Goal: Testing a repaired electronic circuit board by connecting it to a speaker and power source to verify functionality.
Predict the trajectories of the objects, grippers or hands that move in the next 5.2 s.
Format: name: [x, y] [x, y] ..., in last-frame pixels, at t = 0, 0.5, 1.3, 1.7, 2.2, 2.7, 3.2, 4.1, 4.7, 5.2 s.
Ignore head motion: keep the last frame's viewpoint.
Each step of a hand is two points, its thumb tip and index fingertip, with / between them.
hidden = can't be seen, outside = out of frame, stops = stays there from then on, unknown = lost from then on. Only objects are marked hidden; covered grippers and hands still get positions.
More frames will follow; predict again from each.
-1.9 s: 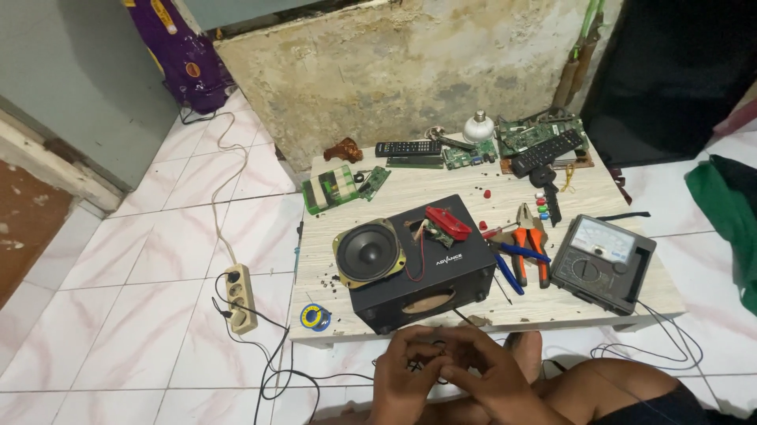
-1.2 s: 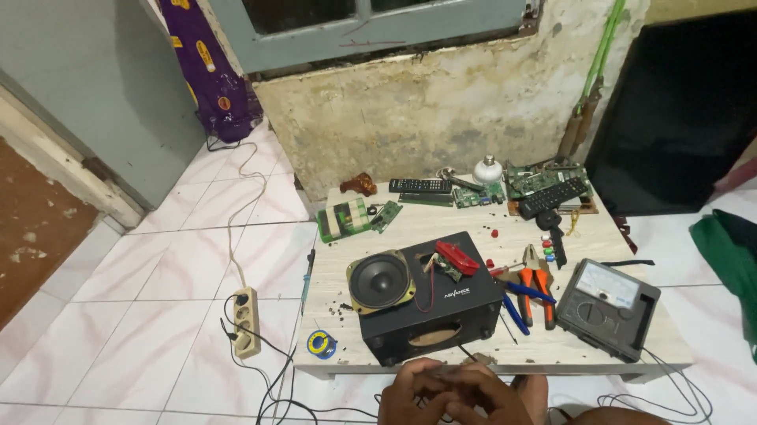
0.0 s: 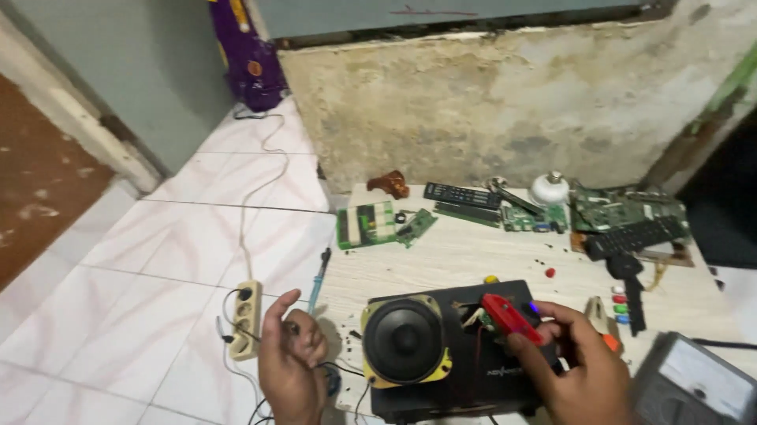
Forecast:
red amplifier control panel with circuit board: [510, 320] [504, 326] [499, 324] stops
black audio cable with jack plug: [293, 331] [302, 342] [319, 349] [319, 350] [316, 350] [315, 352] [315, 351] hidden hidden hidden
left hand: [272, 318]/[297, 294] [276, 329]/[306, 305] [299, 329]/[322, 311] [306, 332]/[323, 311] [297, 332]/[325, 311] [303, 335]/[323, 312] [297, 333]/[320, 312] [328, 333]/[337, 320] [339, 331]/[343, 319] [339, 331]/[343, 319]
right hand: [515, 346]/[536, 313] [521, 364]/[545, 313] [524, 358]/[536, 308] [527, 356]/[537, 309] [526, 357]/[536, 311] [524, 356]/[534, 310] [524, 356]/[534, 310] [523, 355]/[531, 310] [523, 356]/[523, 331] [521, 355]/[519, 325]

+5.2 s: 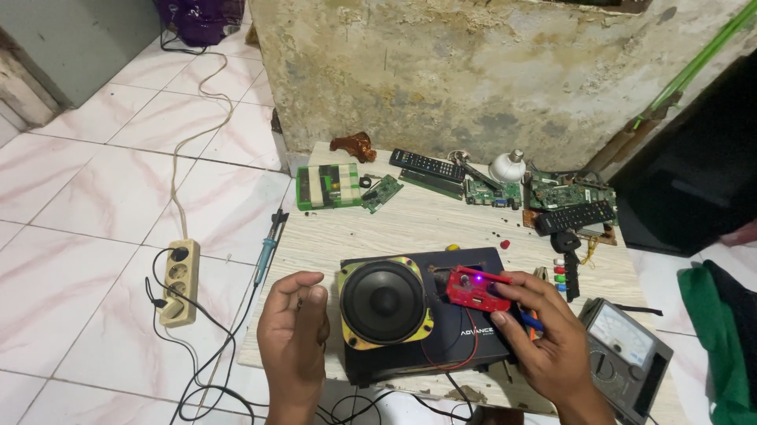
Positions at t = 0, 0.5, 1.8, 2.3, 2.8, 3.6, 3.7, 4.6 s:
black audio cable with jack plug: hidden hidden [270, 308] hidden hidden hidden hidden [312, 321]
round speaker driver with yellow metal frame: [384, 301] [384, 301] [384, 301] [384, 301] [384, 301] [384, 301] [384, 301] [392, 320]
left hand: [318, 291]/[320, 279] [317, 290]/[320, 279] [248, 316]/[257, 262] unknown
right hand: [497, 319]/[497, 291] [495, 319]/[500, 294] [498, 322]/[507, 295] [503, 329]/[514, 301] [497, 333]/[508, 300] [498, 332]/[510, 300] [499, 332]/[511, 300] [496, 335]/[509, 294]

